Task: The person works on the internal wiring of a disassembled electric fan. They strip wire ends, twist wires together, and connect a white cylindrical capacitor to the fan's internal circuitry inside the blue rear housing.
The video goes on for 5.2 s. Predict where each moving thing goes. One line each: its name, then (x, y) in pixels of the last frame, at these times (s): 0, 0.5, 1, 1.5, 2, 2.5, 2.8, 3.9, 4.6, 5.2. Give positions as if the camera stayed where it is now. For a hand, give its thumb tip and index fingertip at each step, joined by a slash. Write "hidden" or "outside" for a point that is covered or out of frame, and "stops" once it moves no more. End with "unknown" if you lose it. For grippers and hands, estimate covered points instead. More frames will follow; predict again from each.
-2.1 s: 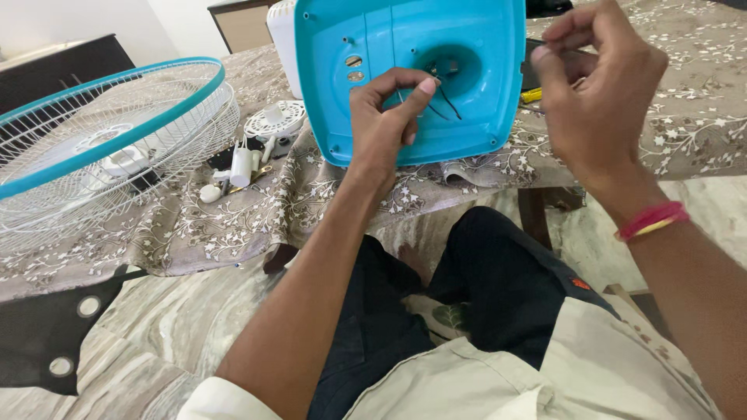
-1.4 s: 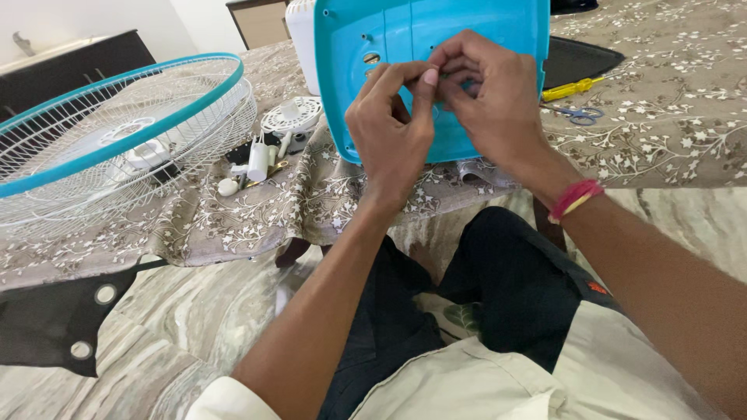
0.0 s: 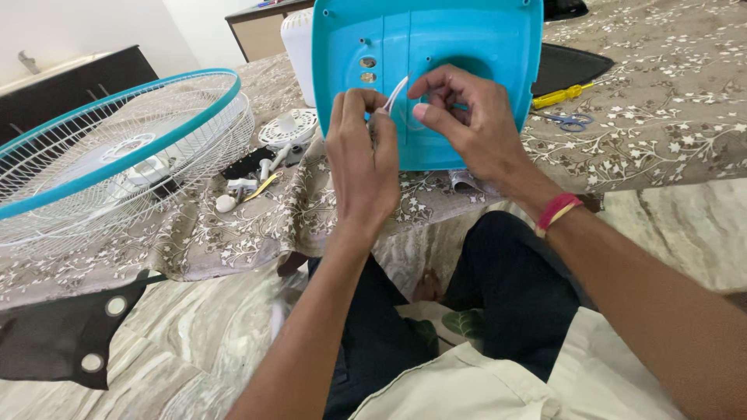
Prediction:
white cylindrical capacitor with leads: (371, 132) (397, 137) (391, 131) hidden hidden hidden (412, 150) hidden (411, 149) (410, 154)
bunch of thin fan wires: (425, 107) (429, 101) (426, 102) (427, 97) (428, 102) (428, 101) (429, 96) (430, 99) (430, 90) (427, 96)
left hand: (382, 106)/(381, 106) (406, 112)/(401, 124) (413, 96)/(405, 96) (422, 104)/(408, 117) (421, 93)/(412, 97) (422, 98)/(410, 102) (421, 101)/(420, 108) (423, 97)/(415, 103) (418, 96)/(412, 106) (420, 103)/(408, 104)
right hand: (417, 113)/(416, 101) (421, 110)/(425, 112) (428, 99)/(428, 108) (433, 101)/(433, 125) (429, 92)/(433, 104) (430, 91)/(433, 101) (429, 93)/(432, 101) (433, 90)/(429, 102) (438, 86)/(434, 88) (429, 95)/(426, 109)

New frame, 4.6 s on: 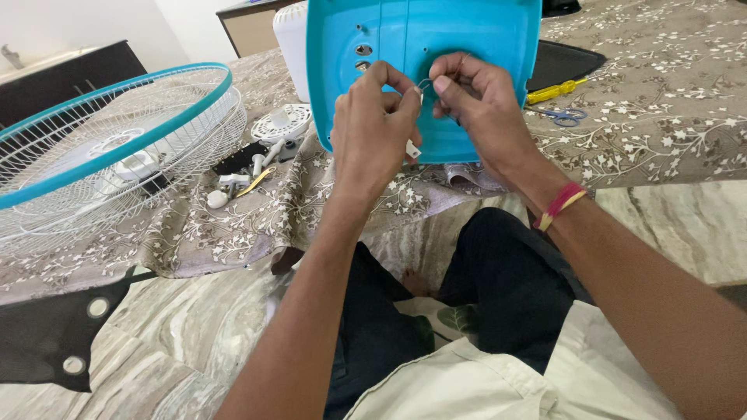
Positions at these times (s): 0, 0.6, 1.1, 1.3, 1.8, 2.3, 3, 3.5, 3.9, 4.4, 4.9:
white cylindrical capacitor with leads: (407, 145) (406, 149) (406, 152) hidden hidden hidden hidden (388, 126) (391, 132) (367, 145) (391, 145)
bunch of thin fan wires: (426, 85) (423, 91) (425, 94) (423, 98) (421, 98) (423, 95) (426, 92) (425, 96) (426, 92) (407, 110) (428, 91)
left hand: (415, 90)/(408, 100) (417, 98)/(405, 98) (417, 93)/(409, 94) (415, 94)/(400, 92) (419, 94)/(401, 97) (413, 90)/(396, 89) (423, 102)/(408, 105) (393, 69)/(377, 69) (400, 77)/(384, 79) (384, 91)/(369, 89) (406, 90)/(390, 97)
right hand: (435, 81)/(430, 83) (425, 90)/(422, 104) (427, 87)/(421, 102) (432, 84)/(421, 103) (422, 94)/(419, 103) (419, 101)/(417, 106) (436, 103)/(437, 116) (443, 95)/(430, 96) (427, 94)/(429, 105) (421, 108)/(420, 102) (423, 98)/(432, 107)

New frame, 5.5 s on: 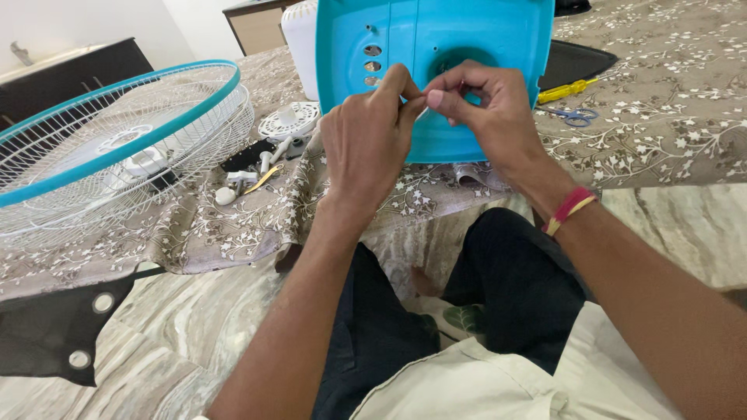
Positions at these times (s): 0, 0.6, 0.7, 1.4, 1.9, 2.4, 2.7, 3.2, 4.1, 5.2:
white cylindrical capacitor with leads: (398, 136) (410, 141) (397, 141) (394, 162) (398, 141) (402, 146) (403, 151) (396, 156) (390, 149) (414, 155)
bunch of thin fan wires: (430, 93) (438, 95) (435, 96) (445, 96) (424, 89) (428, 90) (430, 87) (431, 95) (440, 96) (442, 95)
left hand: (428, 96)/(405, 98) (388, 78)/(388, 81) (382, 66)/(383, 71) (441, 94)/(435, 104) (417, 67)/(413, 68) (428, 73)/(423, 70) (427, 75)/(424, 78) (421, 80)/(422, 88) (433, 85)/(434, 92) (431, 90)/(431, 81)
right hand: (430, 97)/(428, 95) (455, 65)/(449, 83) (448, 71)/(446, 88) (450, 75)/(448, 98) (437, 84)/(439, 73) (434, 85)/(432, 86) (432, 84)/(439, 79) (439, 70)/(435, 70) (450, 85)/(434, 80) (452, 86)/(451, 100)

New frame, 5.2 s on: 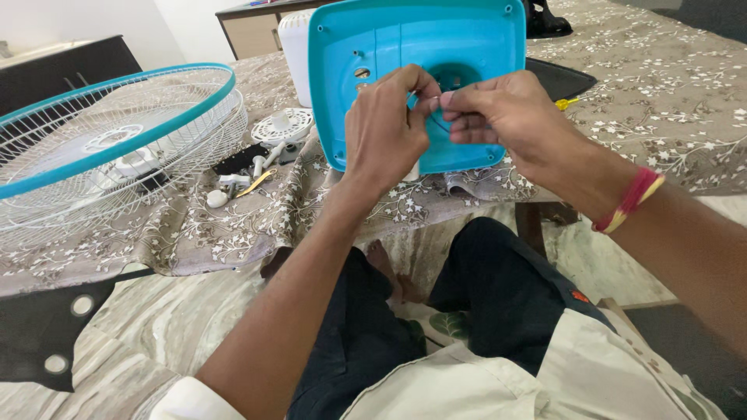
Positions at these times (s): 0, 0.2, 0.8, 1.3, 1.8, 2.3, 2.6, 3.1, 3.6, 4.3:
white cylindrical capacitor with leads: (410, 163) (416, 161) (422, 160) stops
left hand: (428, 102)/(428, 94) (434, 100)/(432, 97) (434, 99)/(433, 104) (432, 100)/(431, 102) (425, 100)/(430, 103) stops
right hand: (447, 99)/(446, 112) (444, 97)/(442, 112) (445, 90)/(437, 103) (444, 92)/(436, 101) (437, 94)/(439, 97) (438, 104)/(438, 94) (440, 102)/(442, 94) (439, 97)/(441, 92) (438, 102)/(443, 87) (440, 104)/(442, 94)

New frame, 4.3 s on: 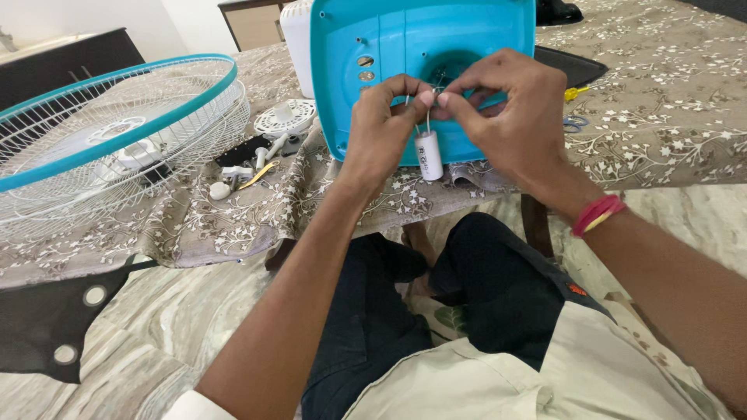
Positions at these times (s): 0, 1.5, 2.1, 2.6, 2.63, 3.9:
left hand: (430, 92)/(435, 100) (427, 95)/(431, 98) (428, 99)/(425, 88) (425, 97)/(428, 93) stops

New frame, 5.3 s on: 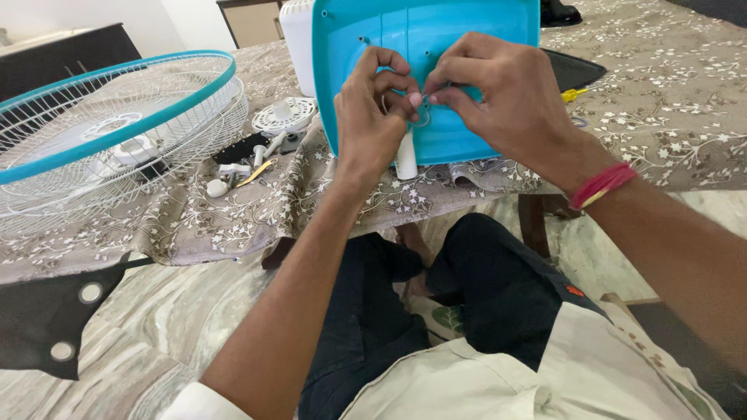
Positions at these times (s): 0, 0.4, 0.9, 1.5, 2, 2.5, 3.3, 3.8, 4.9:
bunch of thin fan wires: (426, 103) (425, 103) (437, 98) (431, 100) (433, 100) (435, 96) (435, 99) (432, 101) (447, 94)
left hand: (416, 94)/(403, 73) (415, 102)/(408, 73) (414, 99)/(407, 74) (421, 97)/(410, 70) (420, 96)/(406, 69) (424, 97)/(413, 71) (428, 96)/(412, 73) (427, 101)/(410, 74) (398, 99)/(399, 104)
right hand: (431, 98)/(437, 91) (426, 108)/(443, 101) (455, 85)/(456, 96) (446, 95)/(449, 111) (428, 120)/(436, 88) (435, 78)/(443, 111) (441, 88)/(446, 107) (432, 102)/(442, 93) (510, 66)/(507, 57)

